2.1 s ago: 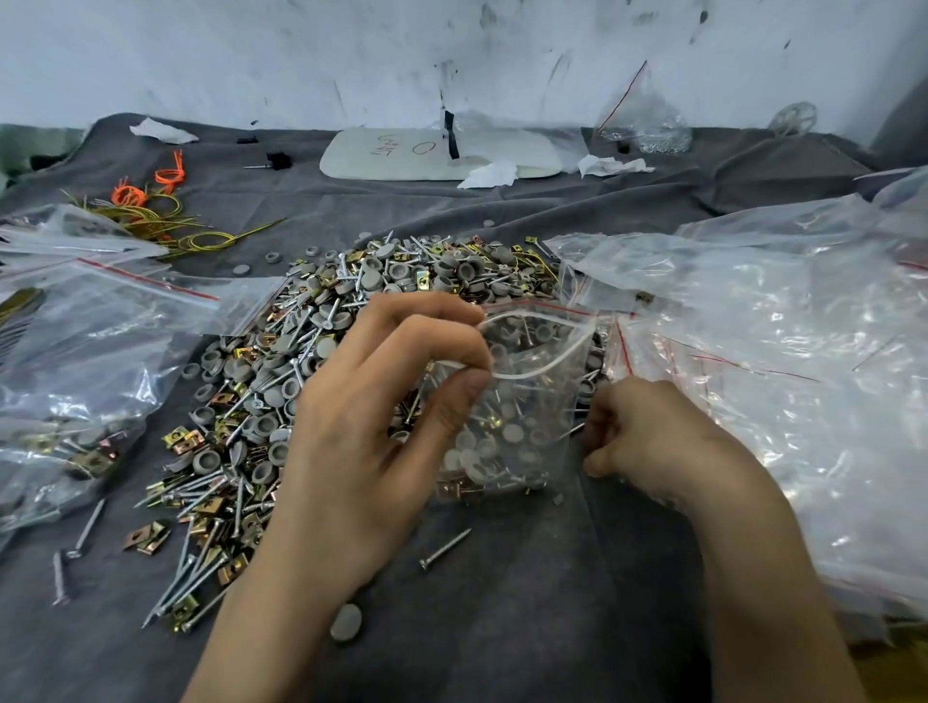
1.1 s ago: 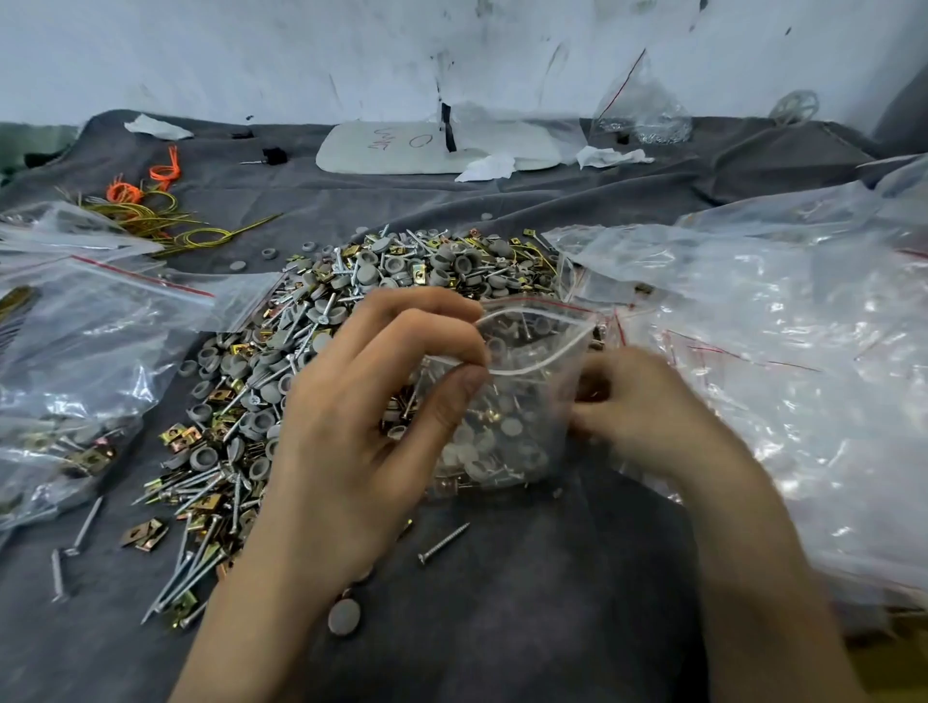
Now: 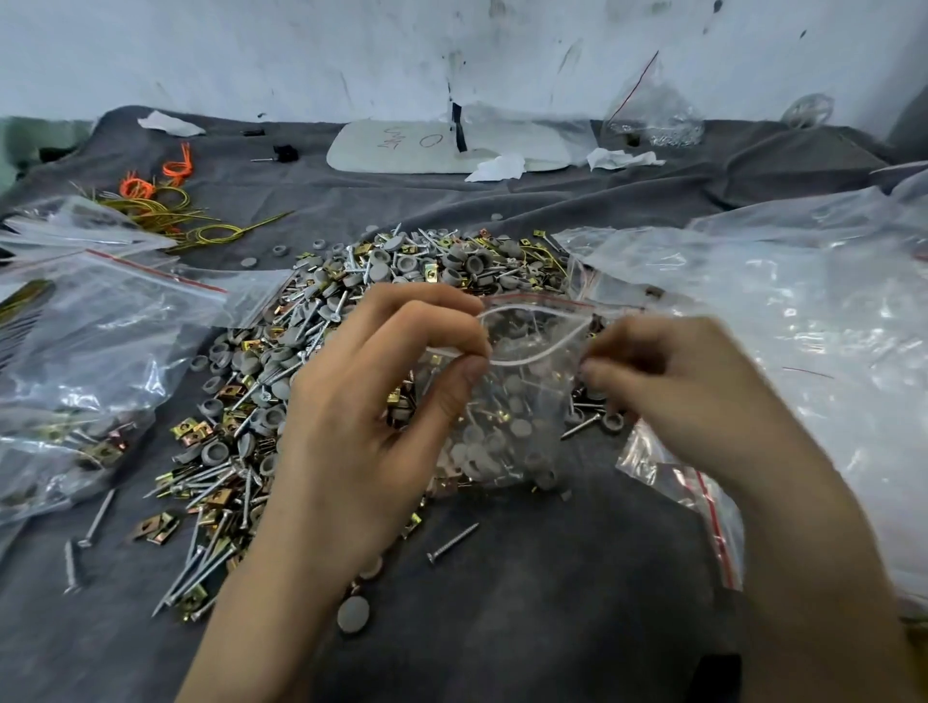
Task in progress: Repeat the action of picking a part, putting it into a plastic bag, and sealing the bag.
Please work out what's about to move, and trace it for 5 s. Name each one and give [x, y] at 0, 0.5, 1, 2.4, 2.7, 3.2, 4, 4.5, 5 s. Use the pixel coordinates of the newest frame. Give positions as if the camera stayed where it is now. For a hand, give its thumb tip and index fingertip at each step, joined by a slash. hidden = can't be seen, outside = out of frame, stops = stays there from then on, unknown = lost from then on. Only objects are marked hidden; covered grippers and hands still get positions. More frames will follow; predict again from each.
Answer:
clear zip bag with parts: [508, 391] [482, 390] [519, 401] [473, 396] [474, 393] [509, 403] [464, 391] [505, 399] [492, 396]
left hand: [480, 351]/[490, 350] [457, 342]/[467, 349] [499, 371]/[510, 372] [447, 342]/[458, 331] [448, 342]/[459, 339] [493, 361]/[500, 361] [441, 342]/[449, 335] [492, 362]/[500, 366] [466, 352]/[479, 355]
right hand: [567, 365]/[567, 366] [541, 448]/[527, 444] [569, 280]/[607, 249] [492, 504]/[497, 473] [547, 477]/[546, 463] [541, 305]/[563, 286] [518, 414]/[510, 420] [567, 277]/[561, 248] [551, 358]/[543, 330]

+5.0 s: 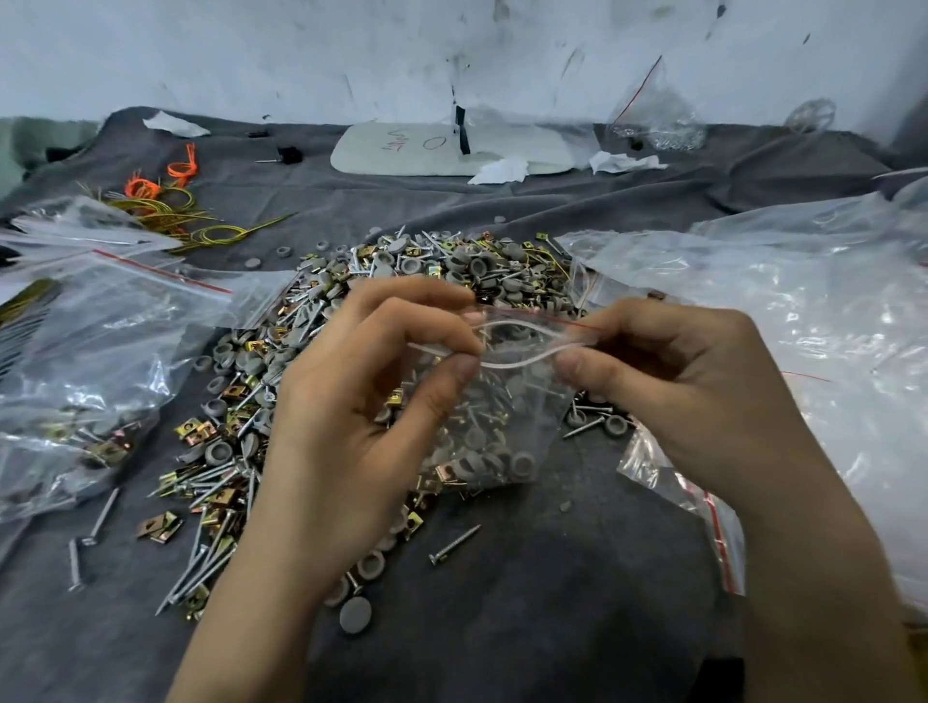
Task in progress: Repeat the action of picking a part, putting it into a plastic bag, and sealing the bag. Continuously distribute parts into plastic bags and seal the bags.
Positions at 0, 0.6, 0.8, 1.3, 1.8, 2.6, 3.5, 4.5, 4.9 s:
clear zip bag with parts: [496, 399] [493, 408] [496, 410] [508, 413] [506, 425] [514, 437] [509, 431] [39, 277] outside
left hand: [470, 355]/[483, 358] [427, 334]/[421, 261] [420, 335]/[403, 247] [471, 358]/[412, 244] [486, 370]/[434, 239] [516, 381]/[461, 245] [490, 377]/[405, 218] outside/[14, 141] [400, 325]/[368, 235]
right hand: [554, 361]/[546, 333] [589, 358]/[572, 334] [586, 352]/[570, 337] [575, 357]/[571, 335] [548, 366]/[553, 357] [510, 390]/[510, 371] [571, 387]/[578, 374] [654, 327]/[655, 328] [654, 361]/[659, 350]

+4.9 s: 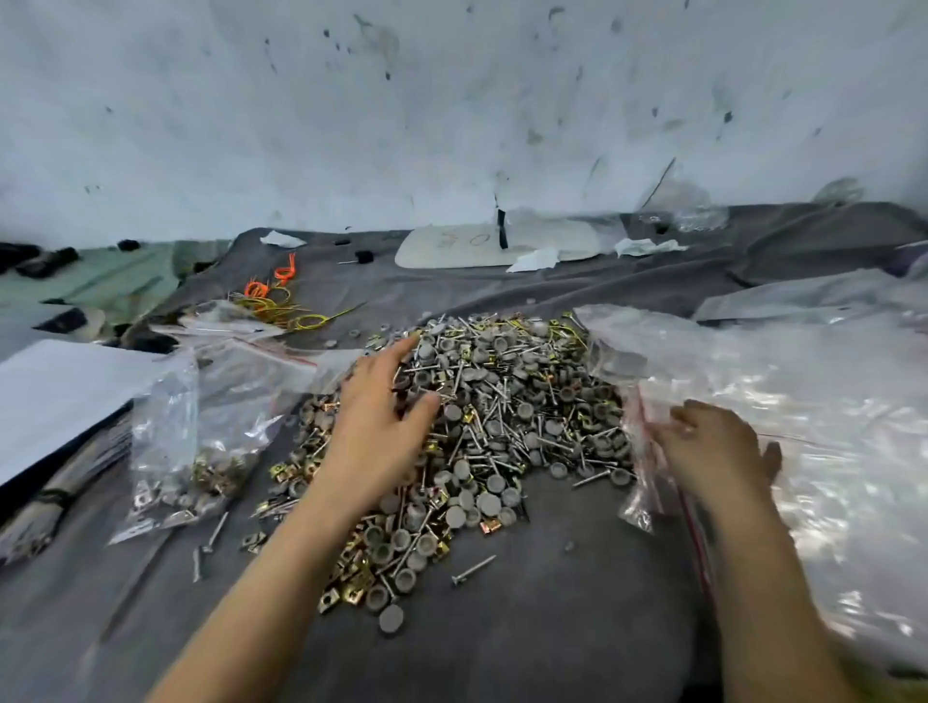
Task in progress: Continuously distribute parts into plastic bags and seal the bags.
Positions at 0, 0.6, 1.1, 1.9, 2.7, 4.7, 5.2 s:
clear zip bag with red stripe: hidden [596, 349] [507, 406] [511, 446] [517, 447] [474, 506] [520, 526]
left hand: [435, 388]/[415, 325] [547, 405]/[563, 405] [492, 375]/[517, 383] [498, 407]/[527, 413] [515, 429]/[525, 435] [429, 432]/[435, 435] [473, 463]/[464, 471]
right hand: [657, 420]/[666, 412] [627, 339]/[627, 322] [475, 408]/[511, 411] [480, 435]/[489, 441] [509, 419]/[507, 439] [559, 448]/[559, 436] [568, 403]/[569, 396]

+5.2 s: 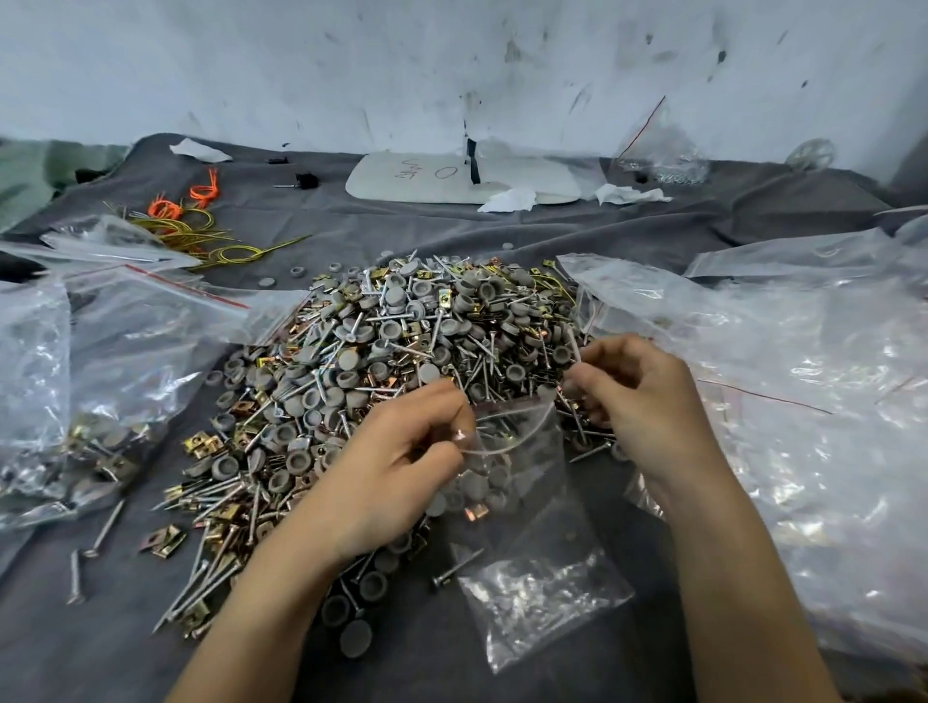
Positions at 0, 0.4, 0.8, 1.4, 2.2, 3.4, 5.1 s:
clear zip bag with red stripe: [529, 529] [544, 507] [521, 486] [468, 425] [538, 402] [454, 368] [504, 403]
silver screw: [574, 349] [583, 320] [501, 497] [482, 545] hidden hidden hidden
silver screw: [590, 452] [590, 452] [590, 452] [583, 458] [600, 303] hidden hidden
left hand: [466, 447]/[453, 456] [468, 447]/[460, 452] [459, 451]/[449, 440] [394, 386]/[404, 380] [500, 399]/[517, 420] [366, 341]/[397, 353] [426, 372]/[455, 395]
right hand: [568, 367]/[574, 358] [563, 341]/[568, 330] [523, 371]/[505, 358] [581, 468]/[570, 453] [599, 282]/[641, 250] [575, 426]/[576, 409] [611, 312]/[602, 301]

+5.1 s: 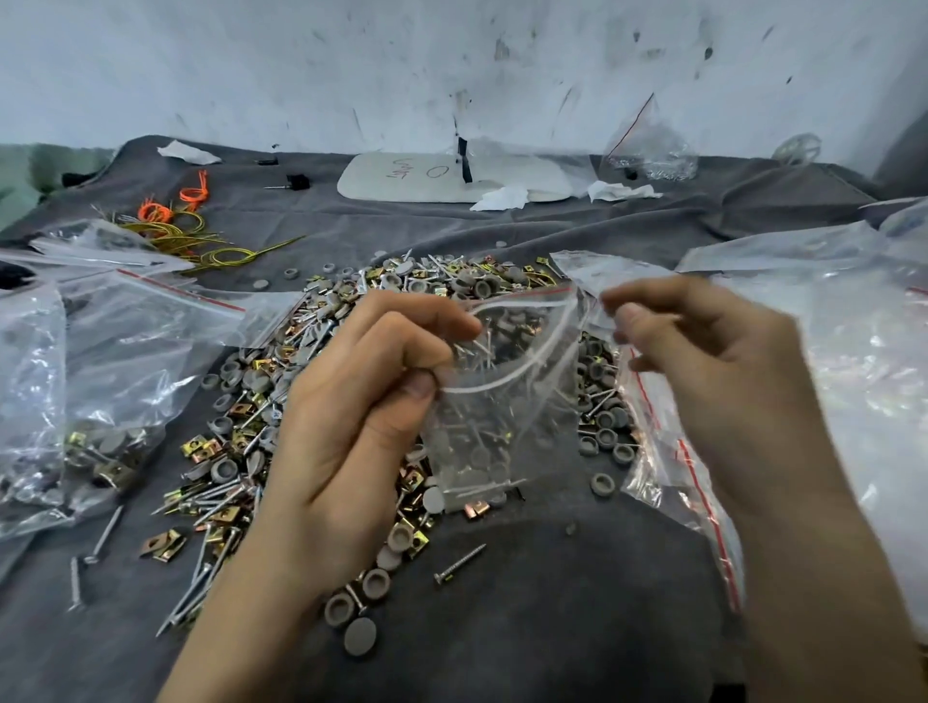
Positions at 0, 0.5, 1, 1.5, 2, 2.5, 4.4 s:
clear zip bag with red stripe: [505, 399] [485, 384] [467, 369] [536, 400] [450, 359] [410, 353] [386, 344]
right hand: [607, 307]/[598, 297] [462, 432]/[485, 441] [557, 318]/[579, 295] [612, 245]/[614, 240] [513, 413]/[519, 416] [465, 434]/[456, 422] [485, 426]/[473, 415]

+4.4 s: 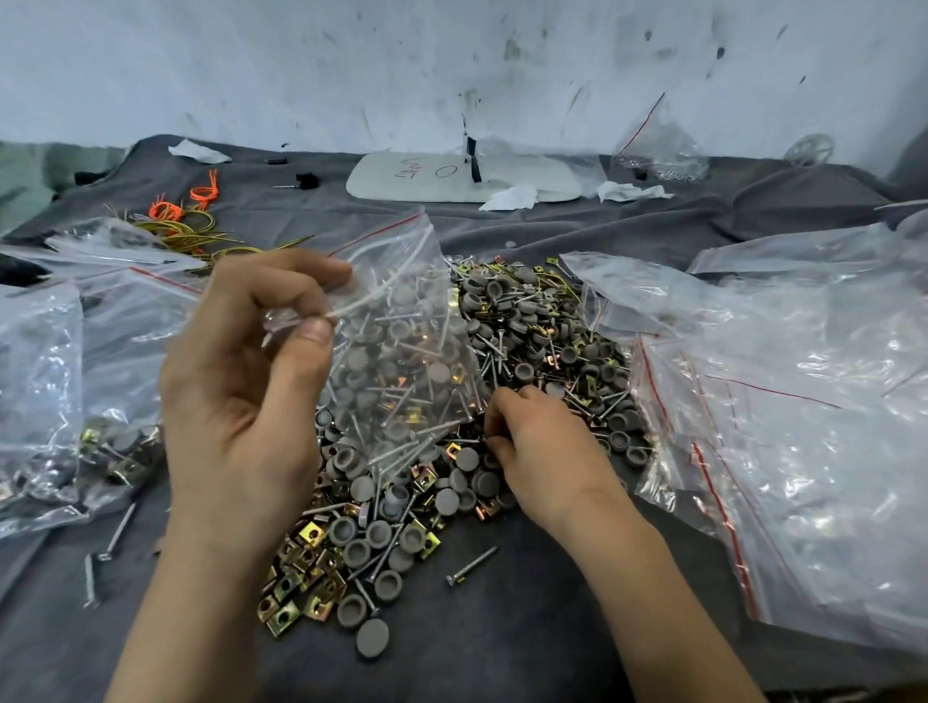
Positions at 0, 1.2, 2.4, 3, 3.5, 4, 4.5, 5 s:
clear zip bag with red stripe: [403, 345] [528, 410] [499, 394] [576, 430] [558, 422] [429, 369] [434, 376] [447, 382]
brass metal clip: hidden hidden [602, 309] [667, 313] [542, 389] [447, 446] [453, 452] [453, 464]
left hand: [321, 312]/[338, 298] [485, 384]/[503, 387] [442, 386]/[464, 383] [529, 425]/[546, 432] [502, 411]/[520, 413] [356, 343]/[376, 335] [369, 350]/[388, 350] [413, 334]/[445, 295]
right hand: [496, 428]/[485, 416] [647, 273]/[633, 251] [599, 320]/[619, 292] [678, 303]/[657, 275] [672, 286]/[618, 243] [521, 414]/[525, 417] [516, 463]/[520, 455] [547, 380]/[559, 361]

